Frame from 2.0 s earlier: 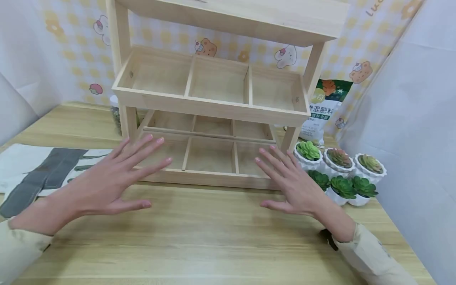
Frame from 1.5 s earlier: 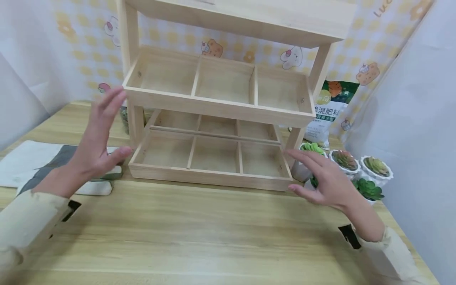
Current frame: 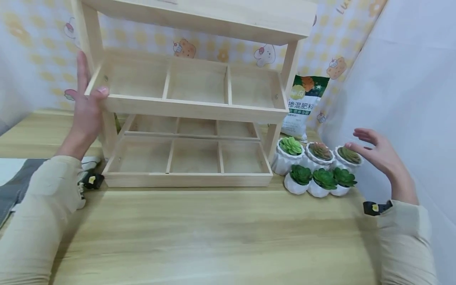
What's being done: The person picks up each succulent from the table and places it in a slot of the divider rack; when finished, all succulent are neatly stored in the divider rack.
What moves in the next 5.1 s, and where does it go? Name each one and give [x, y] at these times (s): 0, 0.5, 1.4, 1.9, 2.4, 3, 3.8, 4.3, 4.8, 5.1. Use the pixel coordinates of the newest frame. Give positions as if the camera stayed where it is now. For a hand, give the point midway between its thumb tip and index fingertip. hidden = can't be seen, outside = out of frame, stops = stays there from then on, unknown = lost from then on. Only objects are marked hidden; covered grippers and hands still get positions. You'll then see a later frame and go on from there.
olive-green succulent in white pot: [346, 161] [346, 161] [345, 159] [345, 160] [347, 159] [348, 157] [358, 148] [369, 140] [342, 141] [317, 148]
right hand: [351, 136] [349, 146] [344, 154] [345, 155] unknown

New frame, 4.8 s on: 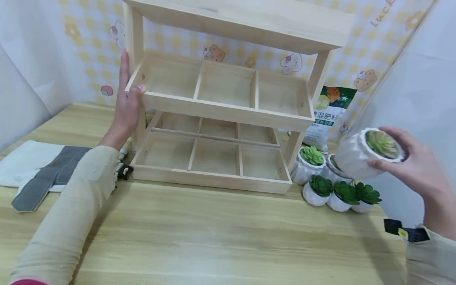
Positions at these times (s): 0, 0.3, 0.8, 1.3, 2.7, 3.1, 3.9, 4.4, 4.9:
olive-green succulent in white pot: [369, 153] [343, 158] [301, 162] [279, 157] [262, 159] stops
right hand: [375, 144] [347, 151] [304, 152] [282, 146] [261, 153] [261, 157] [348, 162] [357, 166] [344, 166]

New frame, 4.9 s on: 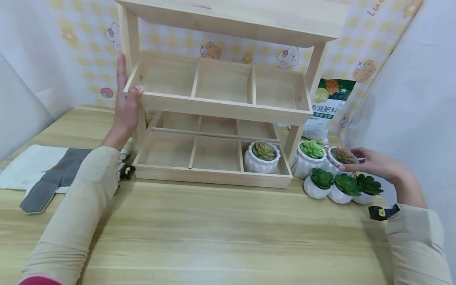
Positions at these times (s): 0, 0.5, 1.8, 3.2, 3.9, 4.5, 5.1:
reddish succulent in white pot: [341, 162] [342, 161] hidden [350, 150] [325, 164] [275, 163] [231, 151]

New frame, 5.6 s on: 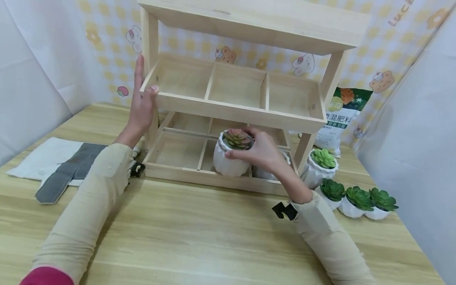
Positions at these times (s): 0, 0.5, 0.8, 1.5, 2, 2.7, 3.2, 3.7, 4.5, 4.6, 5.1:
reddish succulent in white pot: [233, 152] [229, 149] [224, 149] [221, 153] [220, 155] stops
right hand: [231, 142] [225, 139] [219, 141] [217, 146] [217, 150] [228, 153] [292, 166] [335, 163] [317, 158] stops

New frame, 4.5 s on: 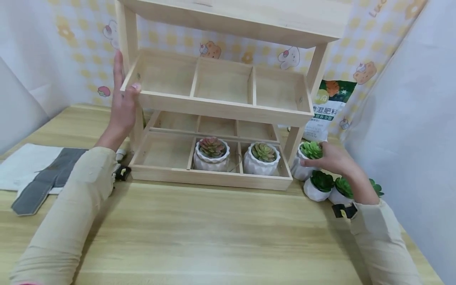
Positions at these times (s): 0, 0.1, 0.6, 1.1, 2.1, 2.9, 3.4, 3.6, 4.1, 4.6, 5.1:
bright green succulent in white pot: [307, 159] [307, 160] [307, 160] [307, 160] [310, 156] [324, 149] [331, 147] [329, 147] [326, 155] [311, 167] [291, 171]
right hand: [306, 152] [307, 151] [308, 154] [307, 156] [310, 155] [328, 146] [338, 139] [336, 139] [331, 148] [313, 157] [294, 164]

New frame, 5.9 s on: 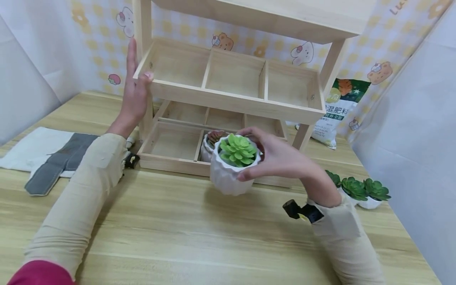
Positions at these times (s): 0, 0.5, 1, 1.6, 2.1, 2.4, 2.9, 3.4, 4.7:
bright green succulent in white pot: [234, 163] [195, 161] [178, 148] [170, 140] [171, 131] [170, 133] [167, 137] [168, 139] [175, 140]
right hand: [235, 156] [195, 153] [177, 141] [170, 131] [162, 132] [163, 130] [164, 134] [171, 135] [258, 178]

